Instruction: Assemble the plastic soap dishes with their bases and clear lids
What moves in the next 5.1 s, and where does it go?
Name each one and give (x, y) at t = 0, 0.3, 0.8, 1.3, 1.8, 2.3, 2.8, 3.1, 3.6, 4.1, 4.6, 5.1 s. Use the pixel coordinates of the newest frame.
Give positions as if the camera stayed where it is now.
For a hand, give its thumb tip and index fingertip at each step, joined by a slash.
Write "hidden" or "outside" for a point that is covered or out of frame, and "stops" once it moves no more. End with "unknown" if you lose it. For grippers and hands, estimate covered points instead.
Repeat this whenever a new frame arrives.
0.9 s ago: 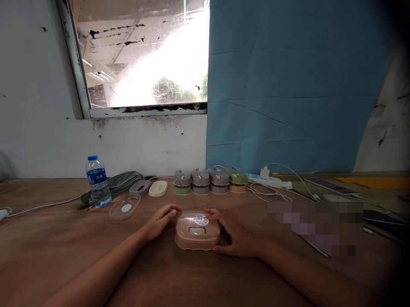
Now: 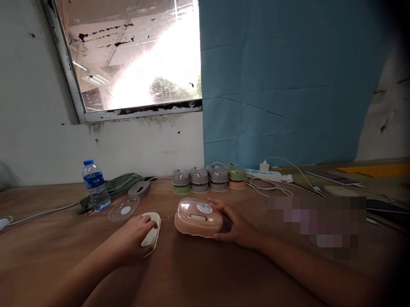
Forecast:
pink soap dish shell: (198, 221) (203, 223) (167, 201) (161, 190) (166, 186) stops
clear lid with round sticker: (198, 212) (202, 214) (167, 196) (161, 185) (166, 182) stops
cream soap dish base: (149, 233) (144, 238) (144, 238) (144, 238) (144, 238) (141, 238) (191, 239) (194, 230) (195, 230) (193, 242) hidden hidden
grey soap dish shell: (139, 189) (139, 189) (139, 189) (139, 189) (139, 189) (139, 189) (139, 189) (139, 189) (141, 176) (193, 224) (190, 227) (191, 228)
left hand: (153, 244)/(160, 232) (192, 238)/(194, 199) (169, 206)/(164, 189) (167, 194)/(155, 183) (173, 192)/(163, 178) (158, 219)/(145, 206) (184, 261)/(189, 220) (169, 198)/(167, 188) (145, 182)/(141, 182) (187, 238)/(194, 229) (177, 241)/(184, 231) (142, 203)/(137, 207)
right hand: (215, 238)/(210, 209) (226, 236)/(214, 207) (217, 212)/(217, 206) (217, 226)/(216, 224) (221, 240)/(215, 240) (220, 238)/(214, 241) (220, 245)/(206, 227) (218, 245)/(207, 239) (218, 243)/(205, 236) (216, 247)/(199, 227) (216, 242)/(200, 223) (218, 242)/(201, 224)

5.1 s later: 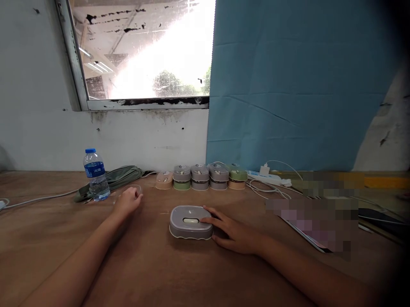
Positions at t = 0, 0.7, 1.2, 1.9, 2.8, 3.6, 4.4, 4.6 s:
grey soap dish shell: (192, 223) (195, 226) (195, 226) (196, 227) (196, 227) (195, 228) (153, 184) (157, 172)
clear lid with round sticker: (128, 196) (193, 208) (193, 209) (196, 210) (196, 217) (195, 219) (151, 179) (155, 169)
left hand: (143, 196)/(138, 199) (175, 202)/(175, 208) (175, 204)/(175, 214) (177, 207)/(179, 208) (178, 210)/(181, 208) (181, 248)/(188, 212) (156, 193)/(144, 178) (161, 180)/(149, 169)
right hand: (217, 238)/(201, 220) (215, 233)/(211, 198) (215, 234)/(206, 205) (217, 229)/(208, 207) (218, 235)/(206, 212) (217, 238)/(206, 215) (217, 238)/(206, 226) (216, 238)/(206, 227)

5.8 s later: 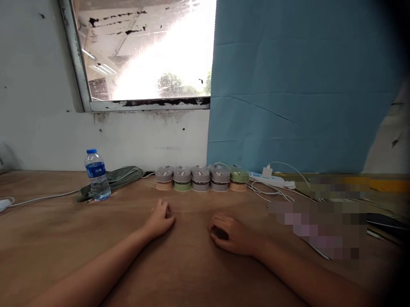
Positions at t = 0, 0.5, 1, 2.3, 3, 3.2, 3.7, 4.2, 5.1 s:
grey soap dish shell: (164, 177) (164, 177) (164, 177) (164, 177) (153, 184) (175, 196) (204, 239) (192, 231) (183, 208)
clear lid with round sticker: (164, 171) (164, 171) (164, 171) (164, 171) (151, 180) (173, 190) (203, 229) (210, 209) (219, 211)
left hand: (173, 215)/(170, 211) (175, 218)/(170, 224) (173, 220)/(169, 225) (168, 192)/(166, 182) (154, 187)/(146, 181) (173, 207)/(165, 193) (187, 261)/(190, 212) (174, 250)/(182, 204) (180, 227)/(175, 202)
right hand: (215, 236)/(211, 234) (218, 221)/(226, 229) (222, 216)/(230, 225) (222, 216)/(230, 224) (222, 216)/(229, 223) (222, 216)/(230, 223) (221, 244)/(208, 208) (218, 226)/(214, 199) (200, 238)/(196, 223)

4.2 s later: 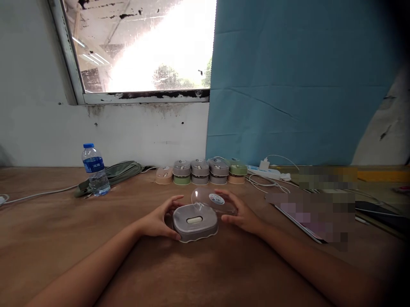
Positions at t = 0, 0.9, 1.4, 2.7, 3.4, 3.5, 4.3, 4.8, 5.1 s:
cream soap dish base: hidden hidden hidden (183, 206) (183, 206) (183, 204) (184, 202) (172, 196) (177, 203)
grey soap dish shell: (195, 223) (186, 201) (182, 197) hidden (143, 176) stops
clear lid with round sticker: (212, 201) (220, 203) (220, 203) (220, 203) (220, 203) (220, 203) (220, 203) (212, 198) (221, 179)
left hand: (178, 241)/(184, 197) (183, 219)/(177, 195) (182, 216)/(172, 192) unknown
right hand: (220, 217)/(215, 192) (203, 229)/(198, 215) (188, 209)/(186, 214) (189, 207)/(189, 212) (189, 208)/(189, 212) (189, 208)/(188, 211) (189, 206)/(190, 211) (208, 209)/(203, 187) (215, 178)/(210, 168)

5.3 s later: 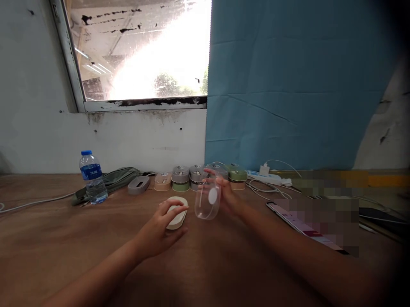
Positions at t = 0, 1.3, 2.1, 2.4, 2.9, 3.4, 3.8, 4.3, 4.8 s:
pink soap dish shell: (163, 183) (163, 183) (165, 181) (154, 193) (178, 218) (208, 236) (208, 236) (208, 236) (212, 231)
clear lid with round sticker: (163, 177) (163, 177) (165, 177) (154, 188) (178, 210) (207, 229) (207, 229) (207, 229) (212, 222)
cream soap dish base: (176, 212) (176, 212) (176, 212) (180, 221) (210, 180) (194, 199) (161, 195) (160, 184) (157, 184)
clear lid with round sticker: (208, 199) (122, 204) stops
left hand: (185, 229)/(190, 209) (121, 213)/(126, 208) (169, 187)/(159, 177) (157, 198)/(147, 186) (177, 233)/(172, 208) (197, 219)/(203, 216) (165, 206)/(165, 211) (162, 189)/(161, 188) (207, 245)/(214, 215)
right hand: (215, 178)/(206, 170) (199, 198)/(194, 212) (192, 228)/(180, 221) (195, 230)/(188, 229) (217, 189)/(213, 185) (206, 212)/(201, 215) (197, 219)/(193, 220) (195, 221)/(195, 224) (207, 196)/(205, 198)

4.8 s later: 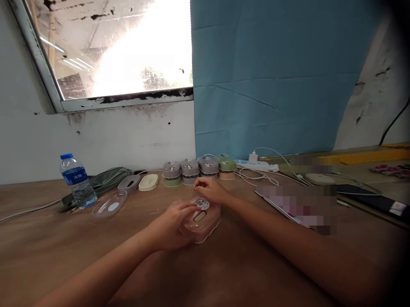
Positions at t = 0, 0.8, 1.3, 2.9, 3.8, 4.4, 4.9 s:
pink soap dish shell: (201, 223) (194, 222) (194, 221) (193, 220) (179, 213) (172, 207) (172, 204)
clear lid with round sticker: (200, 215) (161, 206) (139, 192) hidden (106, 204) stops
cream soap dish base: hidden (194, 219) (194, 219) (193, 218) (180, 212) (180, 221) (180, 221)
left hand: (197, 238)/(203, 208) (155, 209)/(157, 209) (142, 201)/(145, 199) unknown
right hand: (197, 190)/(195, 191) (194, 201)/(191, 198) (194, 202)/(192, 199) (194, 199)/(194, 200) (193, 195)/(191, 192) (192, 202)/(187, 192) (191, 205)/(187, 195)

